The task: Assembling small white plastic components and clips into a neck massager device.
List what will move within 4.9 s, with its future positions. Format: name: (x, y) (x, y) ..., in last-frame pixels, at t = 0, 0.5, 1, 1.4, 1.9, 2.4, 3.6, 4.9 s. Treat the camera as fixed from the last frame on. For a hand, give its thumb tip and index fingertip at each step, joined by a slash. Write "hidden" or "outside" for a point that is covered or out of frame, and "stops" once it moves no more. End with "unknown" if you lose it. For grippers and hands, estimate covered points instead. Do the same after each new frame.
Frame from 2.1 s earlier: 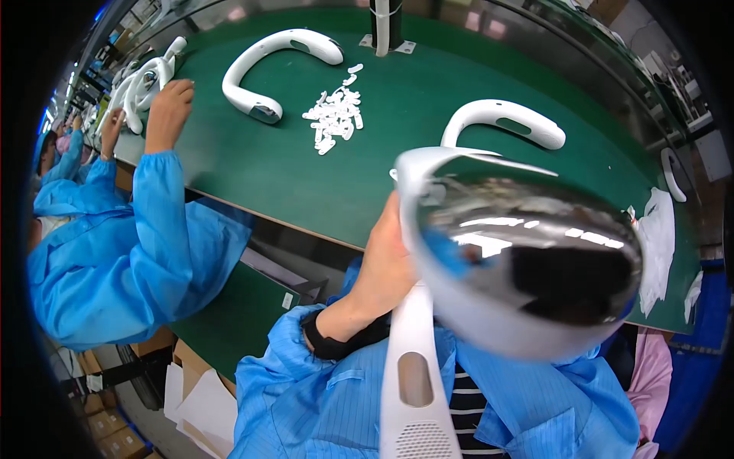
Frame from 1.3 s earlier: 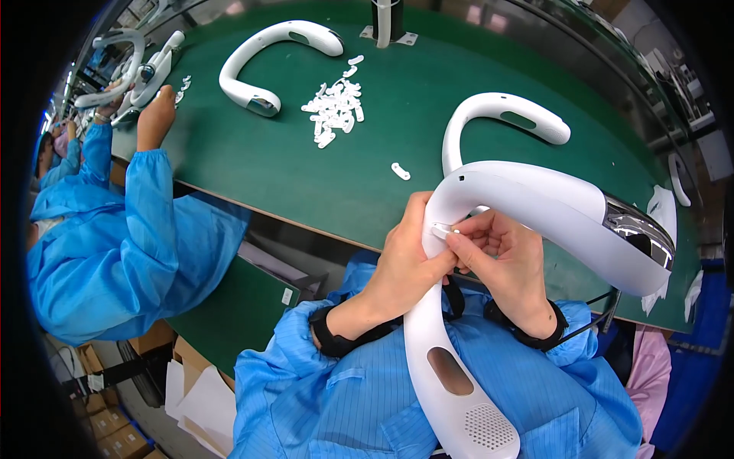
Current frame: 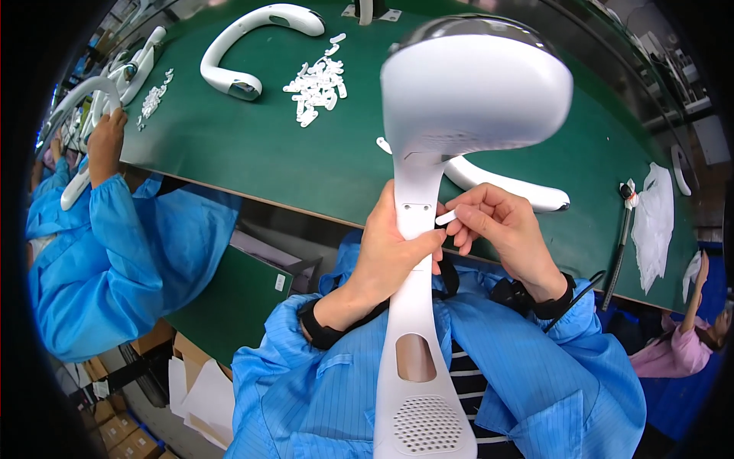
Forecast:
small white plastic clip: (445, 217) (432, 213) (426, 213) (427, 214) (428, 213) (422, 217) (430, 233) (426, 222)
left hand: (440, 231)/(424, 191) (442, 234)/(433, 194) (442, 232)/(428, 190) (437, 232)/(430, 176) (429, 231)/(435, 184) (427, 230)/(432, 183) (449, 258)/(437, 186) (440, 250)/(431, 189)
right hand: (459, 209)/(448, 206) (448, 218)/(447, 208) (437, 219)/(442, 210) (445, 226)/(447, 213) (454, 239)/(451, 223) (459, 245)/(458, 212) (444, 246)/(441, 229) (443, 253)/(448, 244)

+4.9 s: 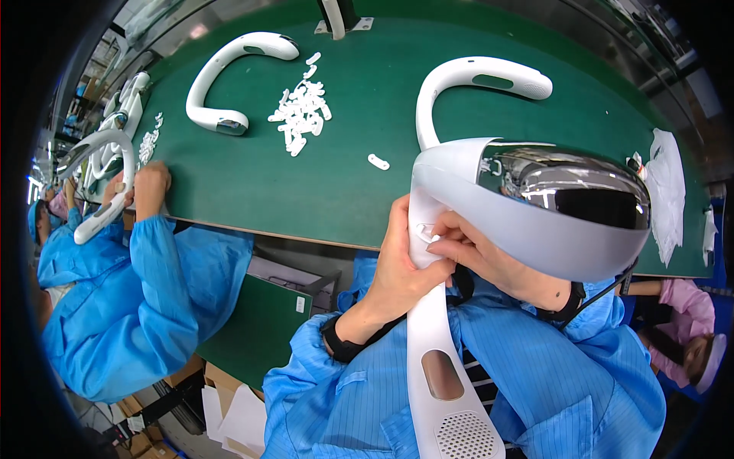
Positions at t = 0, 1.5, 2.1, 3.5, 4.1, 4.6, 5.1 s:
white U-shaped neck massager with chrome ends: (425, 247) (432, 241) (432, 243) (382, 243) (289, 260) (260, 265) (256, 269)
small white plastic clip: (429, 234) (437, 235) (436, 235) (448, 212) (254, 161) (208, 180) (213, 171)
left hand: (448, 259)/(431, 198) (428, 234)/(433, 199) (440, 244)/(431, 192) (380, 230)/(377, 208) (273, 247)/(281, 235) (247, 255)/(253, 245) (244, 259)/(248, 249)
right hand: (451, 262)/(454, 253) (449, 245)/(461, 231) (452, 240)/(462, 227) (464, 215)/(471, 202) (285, 145)/(268, 146) (223, 162)/(214, 165) (228, 158)/(225, 156)

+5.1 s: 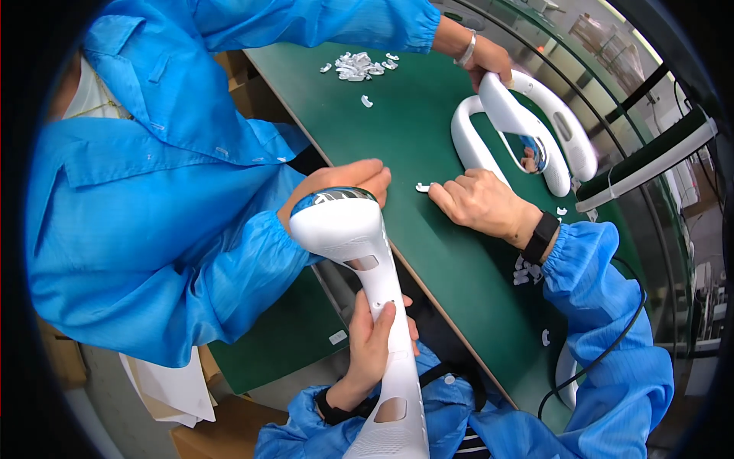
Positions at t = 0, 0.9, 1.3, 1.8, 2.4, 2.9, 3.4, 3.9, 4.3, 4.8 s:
white U-shaped neck massager with chrome ends: (390, 319) (371, 321) (407, 243) (428, 222) (480, 185) (403, 102) stops
left hand: (390, 302)/(392, 291) (395, 245)/(387, 216) (379, 205)/(388, 187) (397, 169)/(404, 154) (400, 155)/(420, 153) (442, 243)/(446, 240) (443, 251)/(449, 245) (473, 284)/(477, 281) (472, 284)/(476, 280) (459, 291)/(464, 286)
right hand: (448, 197)/(451, 197) (497, 393)/(499, 377) (488, 400)/(492, 387) (472, 400)/(474, 386) (476, 396)/(477, 383) (486, 396)/(482, 382) (527, 390)/(533, 378) (554, 385)/(571, 370) (554, 383)/(570, 367) (563, 386)/(579, 365)

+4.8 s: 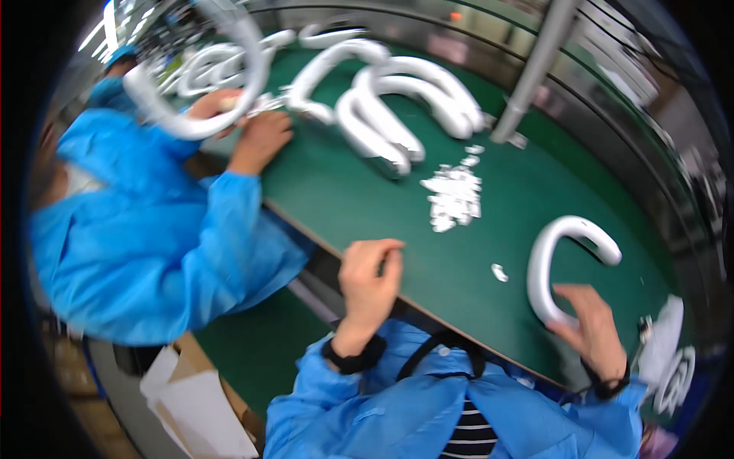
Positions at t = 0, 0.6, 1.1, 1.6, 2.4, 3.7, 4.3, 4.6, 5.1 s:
white U-shaped neck massager with chrome ends: (224, 120) (224, 120) (224, 120) (319, 170) (608, 369) (555, 351) (554, 346) (559, 347) (572, 346)
small white plastic clip: hidden hidden hidden (485, 159) (614, 269) (545, 338) (549, 340) (544, 330) (544, 330)
left hand: (398, 252)/(399, 246) (452, 250)/(445, 250) (461, 243)/(454, 242) (457, 268)/(461, 261) (550, 352)/(557, 327) (542, 344)/(535, 311) (538, 343)/(531, 316) (534, 347)/(537, 323) (550, 346)/(553, 320)
right hand: (554, 319)/(562, 290) (483, 177)/(485, 171) (486, 180)/(490, 173) (492, 165)/(497, 166) (615, 278)/(597, 274) (544, 357)/(555, 344) (549, 351)/(559, 342) (547, 353)/(552, 340) (548, 340)/(552, 336)

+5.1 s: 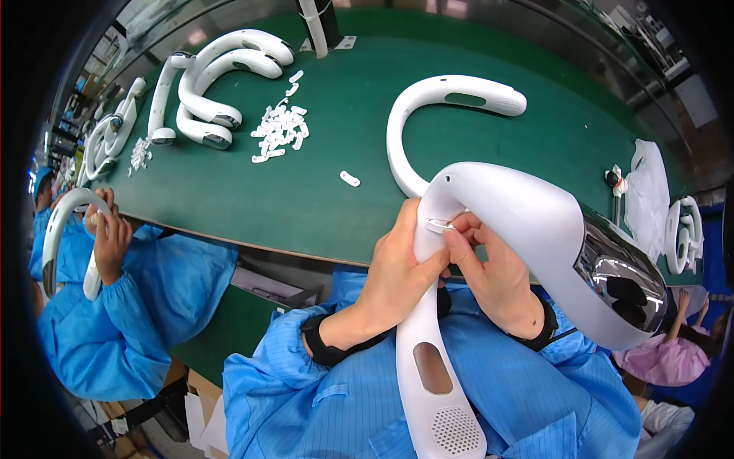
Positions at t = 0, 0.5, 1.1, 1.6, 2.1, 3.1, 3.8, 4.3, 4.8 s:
white U-shaped neck massager with chrome ends: (428, 241) (428, 242) (425, 244) (359, 304) (409, 262) (502, 35) (528, 37) stops
white U-shaped neck massager with chrome ends: (395, 135) (395, 135) (395, 135) (395, 135) (395, 135) (416, 168) (395, 102) (367, 297) (279, 249)
left hand: (452, 242)/(442, 209) (440, 247)/(437, 207) (428, 226)/(433, 215) (385, 221)/(416, 203) (389, 217)/(402, 209) (491, 218)/(486, 173) (463, 227)/(479, 161) (347, 196)/(358, 158) (287, 222)/(286, 204)
right hand: (450, 236)/(456, 229) (445, 232)/(450, 232) (440, 224)/(446, 205) (441, 230)/(426, 203) (442, 223)/(436, 187) (548, 27)/(542, 31) (539, 31)/(507, 9) (360, 103)/(365, 91) (325, 131)/(324, 123)

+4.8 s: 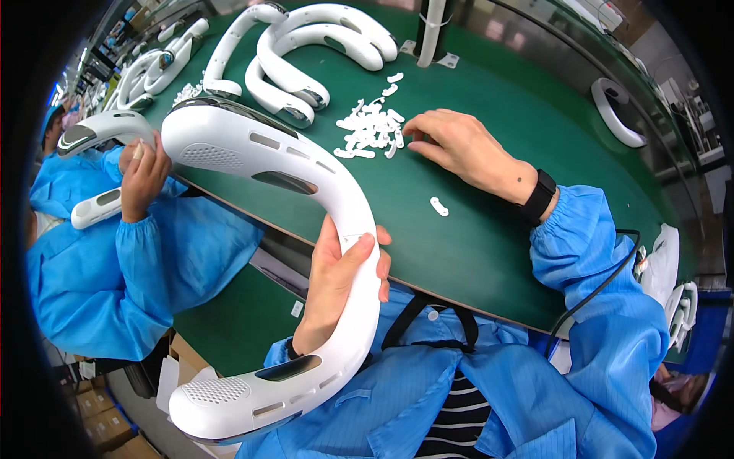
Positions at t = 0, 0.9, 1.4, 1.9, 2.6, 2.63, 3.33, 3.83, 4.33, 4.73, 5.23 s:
white U-shaped neck massager with chrome ends: (361, 264) (477, 295) (494, 301) (485, 295) (485, 300) (485, 300) (485, 302) (488, 302) (501, 305) (500, 273) (564, 106)
small white plastic clip: (399, 138) (513, 268) (519, 279) (514, 285) (501, 289) (501, 287) (500, 286) (493, 286) hidden hidden hidden
left hand: (372, 235)/(366, 213) (502, 282)/(488, 239) (514, 289)/(501, 251) (506, 294)/(498, 254) (503, 297)/(502, 251) (502, 298)/(502, 251) (500, 300)/(500, 244) (496, 282)/(497, 247) (497, 268)/(504, 244) (494, 230)/(501, 222) (386, 35)/(358, 16)
right hand: (418, 148)/(418, 138) (511, 279)/(521, 266) (518, 287)/(524, 276) (522, 290)/(520, 276) (510, 293)/(517, 285) (508, 293)/(516, 284) (507, 291)/(512, 281) (500, 284)/(506, 270) (522, 265)/(497, 253) (505, 256)/(497, 236) (609, 120)/(600, 124)

